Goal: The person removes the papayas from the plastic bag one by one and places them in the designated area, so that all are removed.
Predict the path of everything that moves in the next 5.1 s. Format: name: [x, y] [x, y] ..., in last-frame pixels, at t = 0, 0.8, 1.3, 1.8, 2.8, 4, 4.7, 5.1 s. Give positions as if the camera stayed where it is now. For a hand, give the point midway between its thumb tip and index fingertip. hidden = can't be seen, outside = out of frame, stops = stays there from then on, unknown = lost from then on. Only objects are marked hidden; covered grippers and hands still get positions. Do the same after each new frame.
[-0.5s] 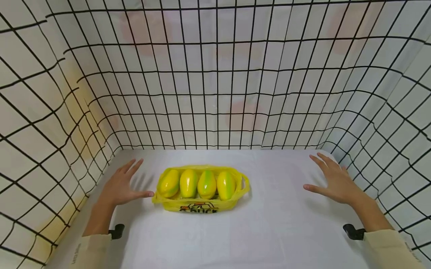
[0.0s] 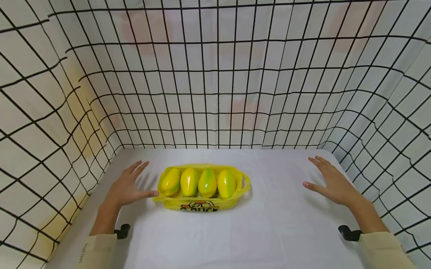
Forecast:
yellow papaya: [226, 184] [226, 184] [226, 184] [226, 184] [226, 184] [226, 183] [230, 176] [237, 174]
left hand: [156, 177] [167, 178] [170, 180] [174, 180] stops
right hand: [309, 171] [301, 169] [285, 167] [269, 168] [236, 175] [227, 181] [232, 172] [239, 171]

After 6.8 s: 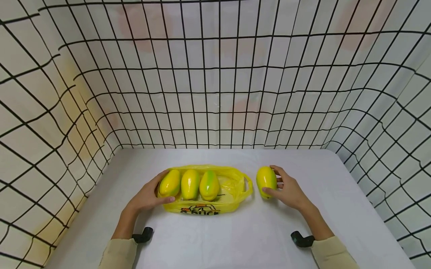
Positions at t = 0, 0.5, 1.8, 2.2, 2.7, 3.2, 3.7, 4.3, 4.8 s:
right hand: [268, 177] [269, 179] [271, 176] [273, 174] [267, 171] [256, 170] [247, 170] [231, 175] [222, 177]

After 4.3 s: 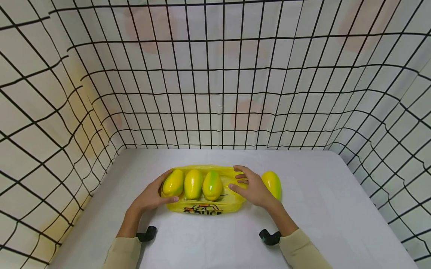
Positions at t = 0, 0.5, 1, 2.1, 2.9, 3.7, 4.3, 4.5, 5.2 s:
yellow papaya with green stripe: [212, 185] [212, 185] [212, 185] [212, 186] [217, 183] [226, 179] [237, 176] [241, 175] [253, 173]
right hand: [234, 176] [225, 177] [219, 178] [212, 183] [218, 180] [227, 176] [237, 173] [241, 173] [254, 171]

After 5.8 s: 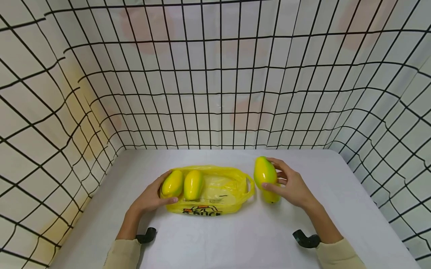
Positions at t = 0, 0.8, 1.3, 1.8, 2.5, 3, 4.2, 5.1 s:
yellow papaya with green stripe: [265, 173] [282, 174] [291, 176] [295, 180] [292, 185] stops
right hand: [266, 171] [283, 172] [292, 172] [296, 176] [293, 181] [292, 183] [295, 179] [293, 170]

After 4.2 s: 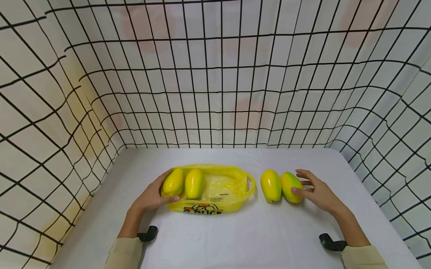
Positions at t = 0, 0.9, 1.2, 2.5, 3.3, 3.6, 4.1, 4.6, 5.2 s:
right hand: [296, 178] [294, 169] [290, 167] [263, 165] [246, 168] [239, 169] [228, 171] [217, 173] [206, 174]

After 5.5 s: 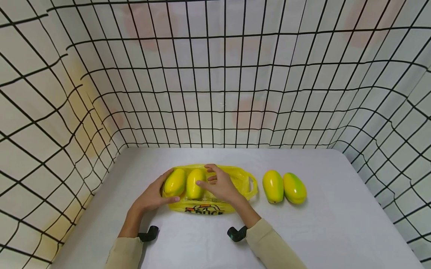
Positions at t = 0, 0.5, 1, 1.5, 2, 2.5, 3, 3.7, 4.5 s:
yellow papaya: [196, 184] [196, 184] [197, 182] [199, 181] [202, 179] [213, 174] [224, 172] [237, 172] [261, 170]
right hand: [204, 173] [199, 176] [198, 178] [201, 177] [203, 174] [215, 169] [225, 167] [239, 166] [265, 163]

